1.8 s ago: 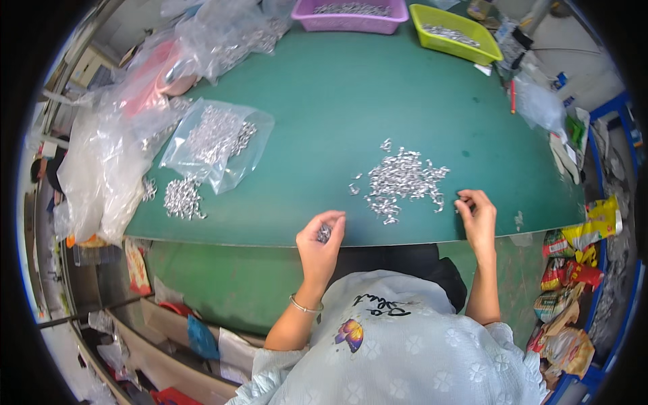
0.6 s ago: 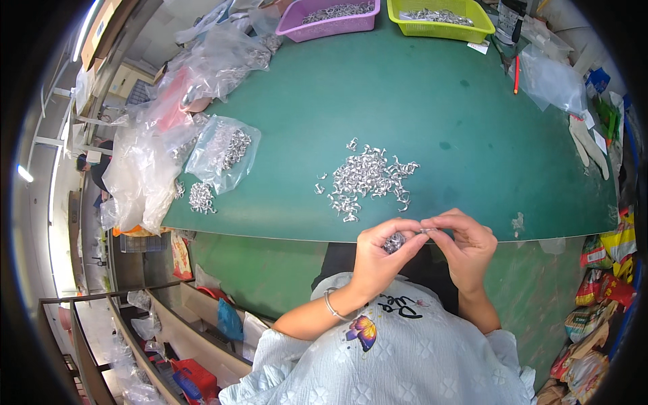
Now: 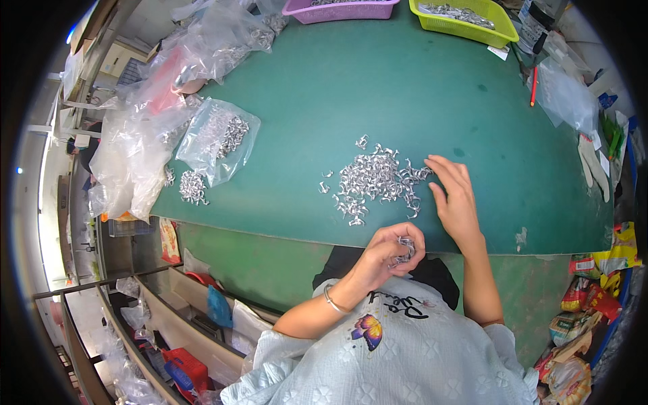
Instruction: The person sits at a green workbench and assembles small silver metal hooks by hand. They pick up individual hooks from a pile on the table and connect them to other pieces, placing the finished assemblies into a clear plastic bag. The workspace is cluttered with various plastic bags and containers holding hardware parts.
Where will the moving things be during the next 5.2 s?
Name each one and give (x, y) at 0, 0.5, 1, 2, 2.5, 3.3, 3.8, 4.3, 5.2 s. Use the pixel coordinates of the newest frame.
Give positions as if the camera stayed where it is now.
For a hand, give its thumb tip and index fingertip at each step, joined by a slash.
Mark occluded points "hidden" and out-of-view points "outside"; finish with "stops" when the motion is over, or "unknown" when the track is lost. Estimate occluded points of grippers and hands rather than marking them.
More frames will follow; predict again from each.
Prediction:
handful of silver hooks: (403, 252) (399, 246) (387, 231) (382, 241) (381, 227) (381, 233) (382, 236) (381, 245) (384, 231)
small silver hook: (426, 171) (439, 190) (416, 221) hidden hidden hidden hidden hidden hidden
small silver hook: hidden hidden (432, 187) (436, 193) (412, 217) (407, 228) (405, 232) hidden hidden
small silver hook: hidden hidden hidden hidden (429, 193) (429, 193) (429, 193) (429, 193) (410, 227)
left hand: (406, 245)/(415, 251) (416, 230)/(426, 238) (413, 232)/(417, 221) (387, 223)/(392, 238) (404, 227)/(407, 216) (407, 237)/(411, 228) (406, 239)/(410, 232) (381, 237)/(395, 246) (407, 230)/(411, 225)
right hand: (435, 181)/(433, 166) (446, 195)/(449, 191) (420, 227)/(421, 220) (441, 199)/(442, 189) (417, 224)/(420, 215) (413, 238)/(421, 226) (410, 243)/(419, 233) (445, 205)/(448, 191) (415, 235)/(423, 223)

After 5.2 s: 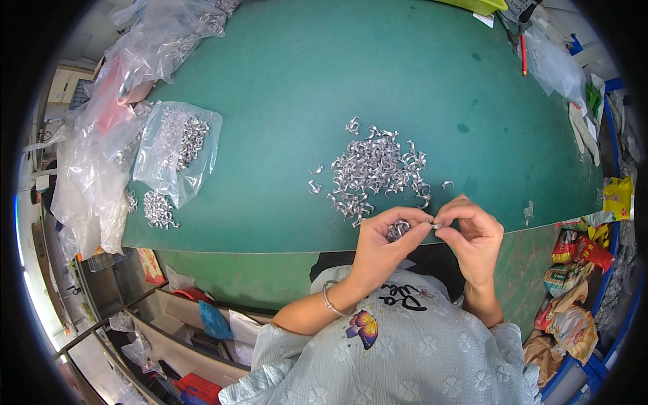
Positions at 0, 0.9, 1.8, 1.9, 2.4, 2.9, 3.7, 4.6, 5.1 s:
handful of silver hooks: (398, 230) (401, 234) (397, 229) (397, 230) (395, 235) (395, 238) (219, 223) (369, 246) (375, 241)
small silver hook: (448, 183) (448, 183) (446, 185) (446, 185) (444, 188) (443, 189) (441, 191) (409, 229) (416, 241)
left hand: (425, 226)/(427, 219) (428, 231)/(432, 223) (423, 227)/(426, 222) (423, 227)/(426, 222) (422, 232)/(425, 221) (419, 236)/(424, 224) (221, 203)/(221, 199) (398, 240)/(398, 224) (401, 237)/(407, 233)
right hand: (435, 231)/(444, 217) (440, 236)/(450, 221) (447, 190)/(452, 181) (447, 190)/(452, 182) (443, 191)/(448, 186) unknown

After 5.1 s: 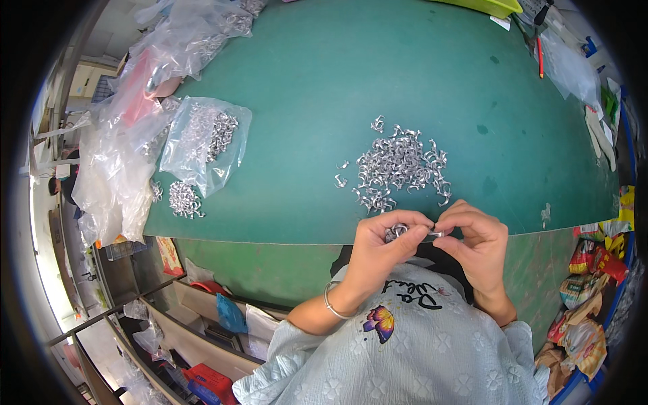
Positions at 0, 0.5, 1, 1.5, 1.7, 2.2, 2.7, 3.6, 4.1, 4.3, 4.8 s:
handful of silver hooks: (396, 233) (401, 229) (405, 239) (393, 236) (396, 235) (395, 223) (403, 236) (399, 232) (408, 251) (409, 252) (397, 253)
small silver hook: (435, 234) (435, 231) (415, 229) hidden hidden hidden hidden hidden hidden hidden hidden
small silver hook: hidden hidden hidden hidden hidden (432, 212) (437, 226) (438, 227) (434, 233) (434, 237) (443, 239)
left hand: (421, 230)/(427, 227) (420, 225)/(433, 223) (408, 211)/(413, 226) (393, 205)/(410, 223) (395, 203)/(414, 223) (421, 218)/(423, 206) (433, 234)/(438, 225) (419, 226)/(436, 229) (421, 224)/(432, 236) (419, 225)/(441, 234) (427, 246)/(430, 237)
right hand: (432, 244)/(439, 227) (430, 239)/(441, 226) (434, 209)/(435, 188) (453, 187)/(457, 176) (436, 189)/(439, 175) (433, 215)/(436, 208) (440, 228)/(443, 219) (446, 230)/(441, 218) (438, 236)/(439, 224) (436, 241)/(433, 229) (436, 247)/(432, 226)

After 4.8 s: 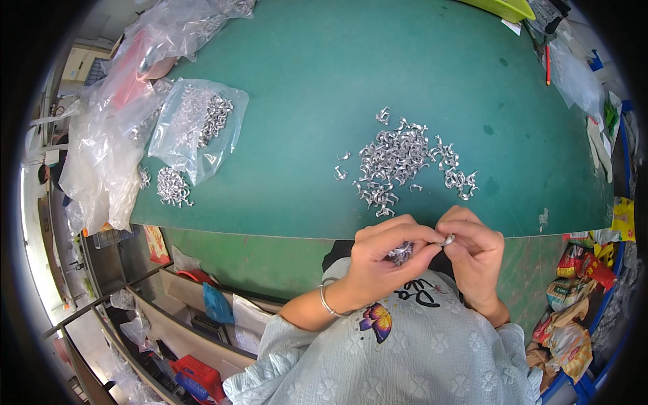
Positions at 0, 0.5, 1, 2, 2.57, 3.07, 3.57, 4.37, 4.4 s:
pile of small silver hooks: (397, 158) (397, 158) (397, 158) (400, 155) (427, 117) (416, 116) stops
handful of silver hooks: (400, 252) (404, 229) (218, 142) hidden hidden hidden hidden hidden hidden
small silver hook: (448, 240) (429, 210) hidden hidden hidden hidden hidden hidden hidden
small silver hook: hidden hidden hidden hidden hidden (437, 194) (440, 207) (443, 220) (443, 220)
left hand: (431, 246)/(435, 238) (413, 204)/(423, 210) (205, 135)/(202, 131) (403, 194)/(392, 142) (398, 122)/(411, 109) (433, 203)/(436, 183) (433, 216)/(436, 198) (435, 231)/(438, 218) (436, 233)/(438, 221)
right hand: (440, 247)/(437, 226) (432, 215)/(430, 198) (436, 199)/(433, 191) (411, 189)/(408, 150) (458, 133)/(458, 126) (442, 187)/(440, 175) (443, 212)/(445, 198) (443, 223)/(447, 209) (443, 223)/(447, 209)

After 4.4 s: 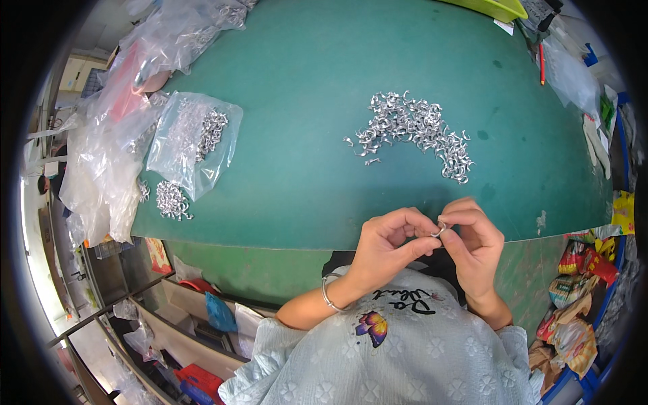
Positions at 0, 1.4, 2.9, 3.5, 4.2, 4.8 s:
small bunch of silver hooks: hidden (423, 218) (424, 212) (420, 222) (409, 209) (413, 211)
left hand: (432, 244)/(434, 231) (443, 223)/(447, 213) (446, 215)/(446, 200) (450, 228)/(449, 218) (424, 207)/(433, 201) (429, 209)/(436, 202)
right hand: (439, 233)/(442, 219) (453, 226)/(460, 209) (461, 211)/(455, 202) (459, 218)/(449, 214) (461, 178)/(465, 172) (473, 185)/(475, 178)

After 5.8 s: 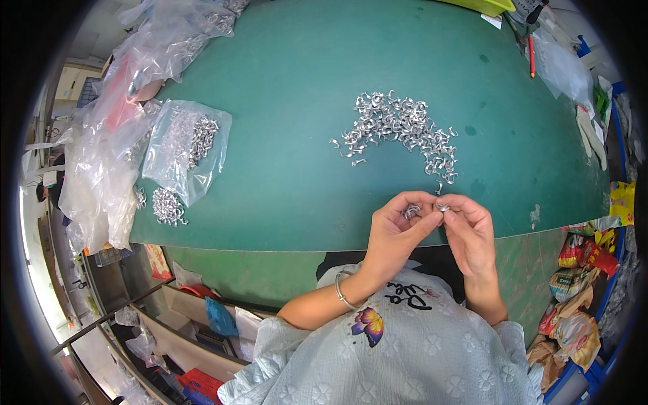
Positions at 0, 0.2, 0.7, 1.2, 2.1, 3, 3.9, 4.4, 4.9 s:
small silver hook: hidden hidden (452, 176) (458, 174) (442, 217) (434, 206) (422, 208) hidden hidden
small silver hook: (438, 188) (438, 188) (438, 188) (438, 188) (438, 188) (438, 188) (438, 188) (439, 202) (440, 217)
left hand: (436, 216)/(436, 200) (433, 215)/(431, 204) (428, 216)/(428, 218) (422, 212)/(430, 207) (434, 221)/(439, 214) (430, 213)/(435, 206) (416, 210)/(424, 210) (421, 206)/(433, 209) (437, 226)/(436, 215)
right hand: (447, 214)/(440, 201) (444, 217)/(437, 205) (438, 215)/(434, 205) (463, 181)/(465, 175) (446, 219)/(450, 215) (440, 214)/(444, 208) (440, 192)/(449, 184) (449, 204)/(451, 197) (441, 209)/(440, 205)

